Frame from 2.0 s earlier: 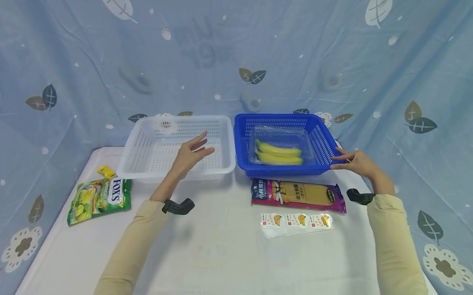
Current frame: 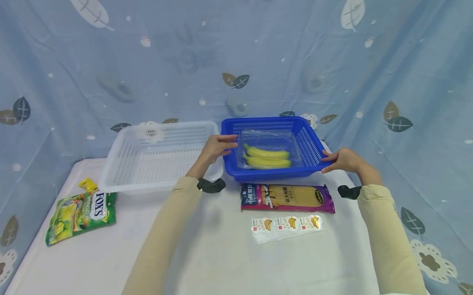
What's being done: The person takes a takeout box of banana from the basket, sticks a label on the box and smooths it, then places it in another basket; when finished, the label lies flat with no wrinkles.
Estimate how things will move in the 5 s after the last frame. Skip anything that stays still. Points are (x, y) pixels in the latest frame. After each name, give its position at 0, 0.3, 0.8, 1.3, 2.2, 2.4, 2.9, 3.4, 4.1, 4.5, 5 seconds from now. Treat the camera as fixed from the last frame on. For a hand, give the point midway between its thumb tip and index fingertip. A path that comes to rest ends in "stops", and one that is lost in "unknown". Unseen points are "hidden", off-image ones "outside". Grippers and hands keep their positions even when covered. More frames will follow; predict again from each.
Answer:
clear plastic box of bananas: (270, 151) (270, 151) (270, 151) (270, 151) (273, 150) (272, 148) (270, 146) (270, 144) (270, 141) stops
left hand: (238, 140) (239, 138) (248, 139) (253, 145) (257, 151) (257, 149) (258, 150) (257, 149) (252, 146) stops

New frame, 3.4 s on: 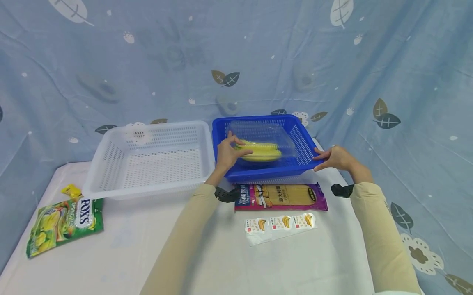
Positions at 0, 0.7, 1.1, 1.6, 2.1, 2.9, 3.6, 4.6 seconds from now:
clear plastic box of bananas: (262, 143) (262, 140) (263, 139) (264, 139) (263, 141) (262, 145) (258, 154) (259, 186)
left hand: (249, 149) (244, 146) (244, 145) (245, 144) (241, 147) (236, 153) (231, 167) (230, 209)

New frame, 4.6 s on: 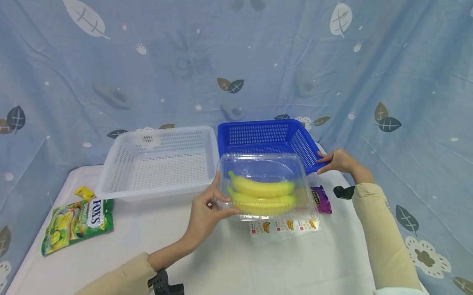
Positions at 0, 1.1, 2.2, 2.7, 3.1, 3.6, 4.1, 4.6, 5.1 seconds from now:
clear plastic box of bananas: (262, 186) (242, 220) (198, 226) (181, 227) (175, 226) (171, 225) stops
left hand: (235, 208) (208, 245) (166, 257) (148, 258) (141, 256) (135, 255) (136, 251) stops

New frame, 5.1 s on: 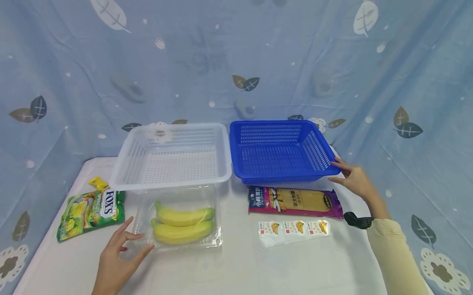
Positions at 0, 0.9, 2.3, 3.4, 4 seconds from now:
left hand: (148, 242) (199, 234) (264, 228) (265, 233) (265, 233)
right hand: (332, 171) (325, 189) (289, 224) (276, 237) (279, 237)

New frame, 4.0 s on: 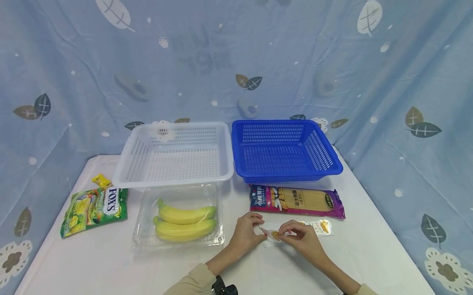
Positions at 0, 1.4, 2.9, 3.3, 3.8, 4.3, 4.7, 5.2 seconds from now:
white banana label sticker: (272, 234) (280, 217) (261, 209) (247, 208) (234, 207) (221, 210) (211, 209) (199, 205)
left hand: (266, 232) (228, 220) (153, 237) stops
right hand: (280, 236) (290, 218) (271, 208) (258, 207) (244, 206) (231, 208) (220, 207) (209, 202)

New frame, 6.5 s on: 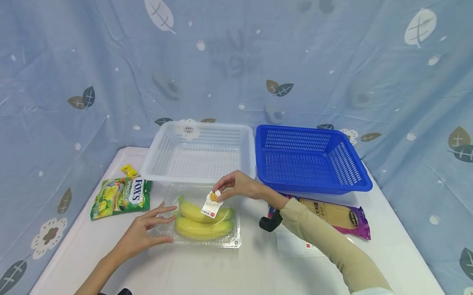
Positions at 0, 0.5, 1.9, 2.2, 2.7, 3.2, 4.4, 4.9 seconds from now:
left hand: (175, 231) (174, 231) (175, 231) (175, 231) (175, 230) (174, 231) (156, 179) (153, 180)
right hand: (217, 197) (208, 202) (205, 196) (204, 199) (199, 211) (202, 222) (220, 227) (223, 238)

